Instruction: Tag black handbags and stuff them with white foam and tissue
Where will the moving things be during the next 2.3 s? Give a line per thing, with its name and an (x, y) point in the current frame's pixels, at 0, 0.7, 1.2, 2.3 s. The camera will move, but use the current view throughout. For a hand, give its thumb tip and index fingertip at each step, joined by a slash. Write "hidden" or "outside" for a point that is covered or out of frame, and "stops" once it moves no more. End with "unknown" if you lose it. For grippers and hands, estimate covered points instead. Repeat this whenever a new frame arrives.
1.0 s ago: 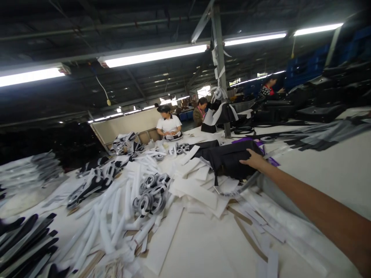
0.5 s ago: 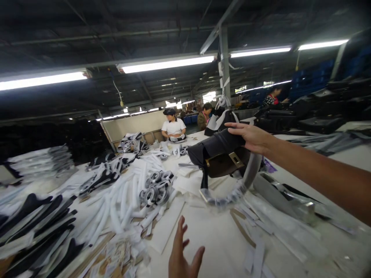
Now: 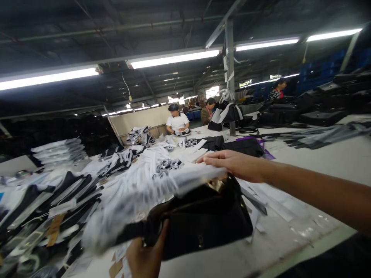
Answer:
black handbag with gold clasp: (200, 218) (198, 241) (200, 241) (209, 243)
left hand: (163, 220)/(156, 218) (171, 231)/(165, 220) outside/(207, 243) outside/(218, 258)
right hand: (202, 161)/(195, 165) (231, 253)/(208, 225) (236, 264)/(209, 243) (187, 200)/(187, 196)

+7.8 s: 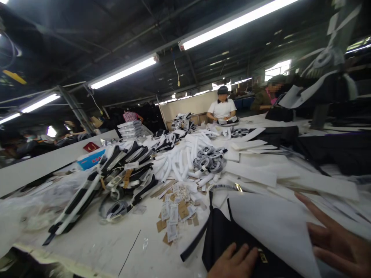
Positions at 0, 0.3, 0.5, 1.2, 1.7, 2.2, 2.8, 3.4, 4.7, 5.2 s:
black handbag with gold clasp: (226, 243) (236, 243) (237, 244) (228, 238) (258, 251) (266, 271) (267, 271) (241, 242) (261, 240) (261, 240)
white tissue sheet: hidden (283, 229) (283, 246) (278, 241) (259, 253) (267, 220) (275, 224) (275, 249) (256, 234) (256, 234)
left hand: outside/(285, 274) outside/(283, 276) outside outside outside (270, 254)/(275, 257) (271, 250)/(279, 266) outside unknown

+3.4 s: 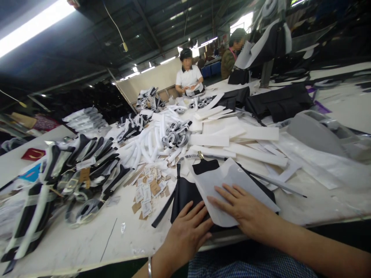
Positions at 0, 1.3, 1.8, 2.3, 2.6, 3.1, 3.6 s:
black handbag with gold clasp: (200, 197) (211, 192) stops
white tissue sheet: (226, 192) (214, 186) (214, 186) (214, 193) (216, 198) (215, 198) (218, 204)
right hand: (239, 215)/(209, 198) (226, 211)/(212, 199) unknown

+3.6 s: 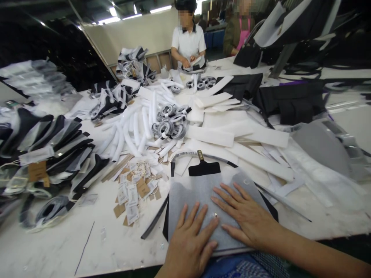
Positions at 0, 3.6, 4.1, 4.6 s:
white tissue sheet: (214, 210) hidden hidden (219, 230)

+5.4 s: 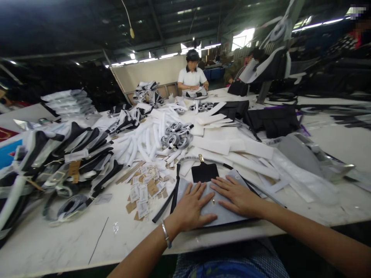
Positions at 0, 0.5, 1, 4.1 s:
black handbag with gold clasp: (212, 197) (212, 197) (214, 200) (212, 210)
left hand: (217, 219)/(215, 193) (218, 219)/(216, 194) (216, 220)/(216, 194) (213, 218)/(218, 212)
right hand: (220, 203)/(210, 187) (216, 184)/(209, 176) (207, 168)/(202, 165) (223, 200)/(213, 188)

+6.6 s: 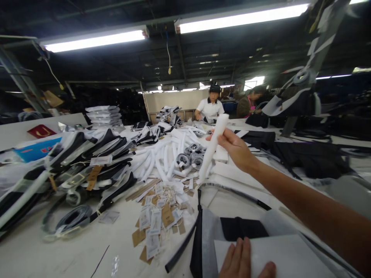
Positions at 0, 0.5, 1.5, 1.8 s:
flat white foam strip: hidden (267, 258) (261, 251) (268, 258)
white foam tube: (213, 147) (222, 170) hidden hidden
right hand: (216, 138)/(208, 135) (238, 196)/(232, 183) outside outside

